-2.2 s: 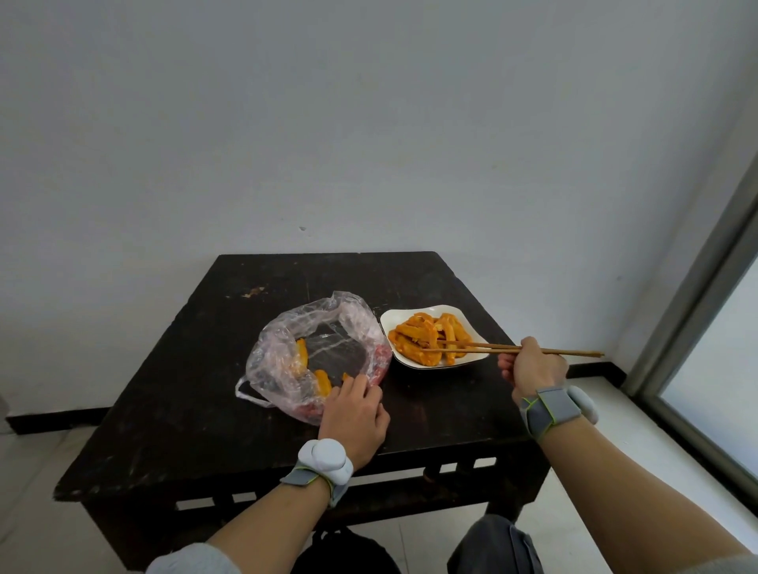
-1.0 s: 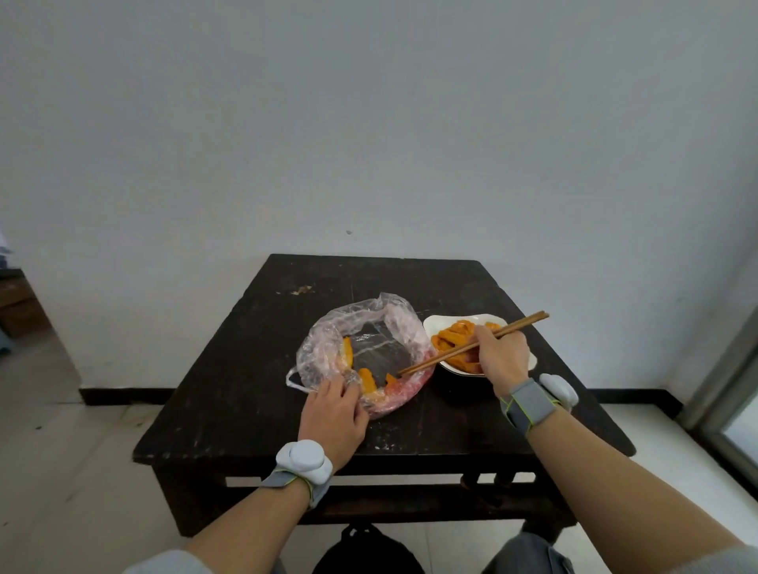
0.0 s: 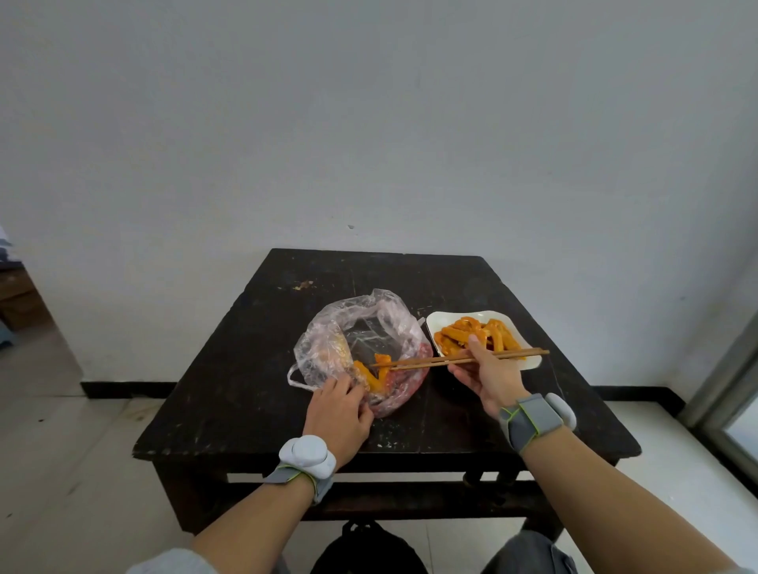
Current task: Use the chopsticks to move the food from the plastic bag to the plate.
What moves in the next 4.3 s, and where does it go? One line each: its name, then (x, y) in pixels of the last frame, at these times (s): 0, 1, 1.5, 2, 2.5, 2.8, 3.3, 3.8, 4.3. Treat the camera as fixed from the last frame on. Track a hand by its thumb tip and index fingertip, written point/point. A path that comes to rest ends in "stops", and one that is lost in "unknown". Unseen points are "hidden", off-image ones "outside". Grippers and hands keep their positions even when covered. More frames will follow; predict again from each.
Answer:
pair of wooden chopsticks: (462, 359) (460, 354) (469, 344) (538, 325) (540, 326) (526, 327) (542, 320) (521, 307) (427, 334)
orange fried food strip: (374, 375) (373, 373) (382, 350) (448, 315) (462, 323) (450, 323) stops
left hand: (364, 407)/(356, 411) (364, 407)/(356, 412) (365, 404)/(359, 404) (416, 394)/(409, 393) (425, 404)/(416, 402) (424, 403)/(416, 402) (422, 403)/(414, 402) (391, 376)/(387, 374) (337, 380)/(313, 353)
right hand: (469, 336)/(459, 353) (468, 341)/(456, 355) (476, 336)/(469, 344) (546, 321)/(536, 326) (550, 323)/(537, 329) (535, 319)/(516, 328) (546, 305)/(526, 319) (534, 291)/(511, 307) (431, 315)/(422, 333)

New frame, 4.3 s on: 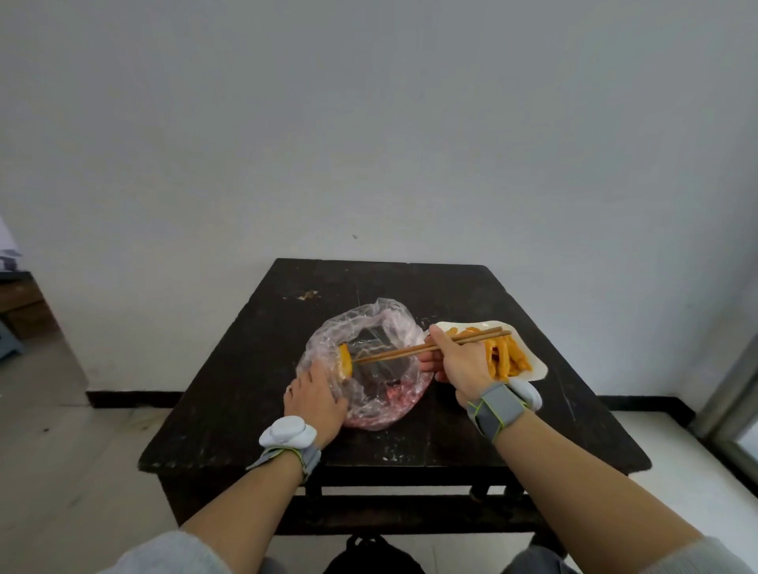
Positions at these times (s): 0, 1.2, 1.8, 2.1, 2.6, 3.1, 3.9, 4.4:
pair of wooden chopsticks: (431, 346) (432, 347) (426, 355) (428, 347) (463, 340) (523, 323) (572, 336) (564, 320)
clear plastic bag with red print: (368, 363) (378, 374) (377, 377) (376, 378) (374, 377) (363, 368) (363, 375) (362, 375)
orange fried food strip: (345, 361) (351, 361) (355, 362) (357, 359) (377, 334) (429, 305) (487, 323) (483, 330)
left hand: (341, 392)/(317, 364) (322, 402)/(327, 370) (322, 405)/(327, 372) (324, 400)/(327, 372) (322, 386)/(315, 368) (413, 384)/(412, 378) (440, 422)/(438, 418) (440, 423)/(438, 420)
right hand: (435, 326)/(427, 345) (446, 331)/(435, 347) (434, 337)/(424, 355) (431, 334)/(428, 345) (470, 328)/(468, 334) (530, 315)/(527, 320) (579, 326)/(574, 324) (565, 307)/(559, 304)

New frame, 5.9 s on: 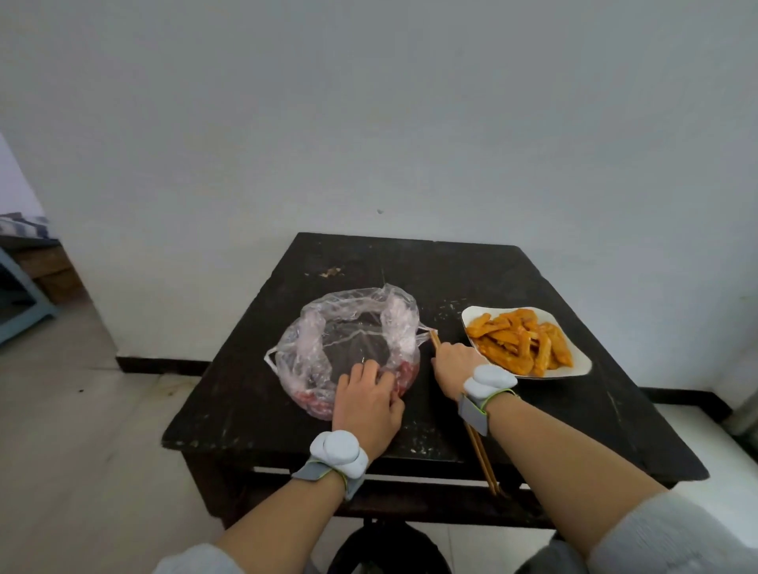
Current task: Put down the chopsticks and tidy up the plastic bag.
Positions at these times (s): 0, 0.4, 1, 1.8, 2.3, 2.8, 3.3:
pair of wooden chopsticks: (463, 412) (468, 407) (480, 412) stops
clear plastic bag with red print: (347, 350) (348, 350) (353, 351) (392, 364) (381, 376) (388, 392) (377, 432)
left hand: (392, 400)/(384, 394) (393, 399)/(385, 394) (323, 359)/(302, 336) (367, 413)/(361, 382) (374, 415)/(362, 345) (388, 417)/(379, 403) (360, 442)/(350, 445)
right hand: (440, 357)/(447, 359) (445, 352)/(449, 351) (415, 363)/(393, 318) (402, 359)/(445, 317) (424, 383)/(392, 381) (411, 383)/(396, 373) (414, 373)/(408, 377)

